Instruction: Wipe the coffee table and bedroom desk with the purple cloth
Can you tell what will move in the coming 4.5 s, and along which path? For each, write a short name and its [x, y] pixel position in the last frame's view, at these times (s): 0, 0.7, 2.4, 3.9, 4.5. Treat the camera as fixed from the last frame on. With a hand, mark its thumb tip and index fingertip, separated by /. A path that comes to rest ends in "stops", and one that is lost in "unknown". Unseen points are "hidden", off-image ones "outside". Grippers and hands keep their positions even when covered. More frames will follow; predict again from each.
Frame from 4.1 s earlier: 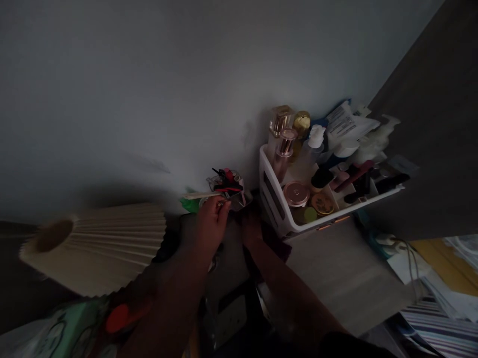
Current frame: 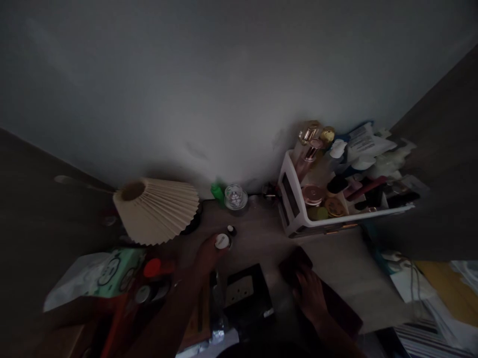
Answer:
purple cloth: [321, 290] [320, 286] [320, 285] [315, 279] [268, 236]
small round jar with white lid: [241, 229] [275, 208] stops
right hand: [300, 287]/[294, 272] [300, 284]/[295, 270] [299, 282]/[295, 269] [292, 277]/[285, 260] [247, 233]/[243, 221]

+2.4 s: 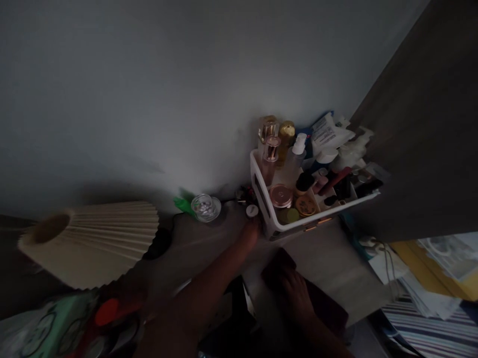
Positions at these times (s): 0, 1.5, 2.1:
purple cloth: [303, 289] [298, 284] [248, 244]
left hand: [260, 225]/[263, 218] [210, 253]/[214, 248] [202, 343]/[201, 314]
right hand: [283, 290]/[277, 276] [276, 285]/[266, 269] [225, 246]/[219, 233]

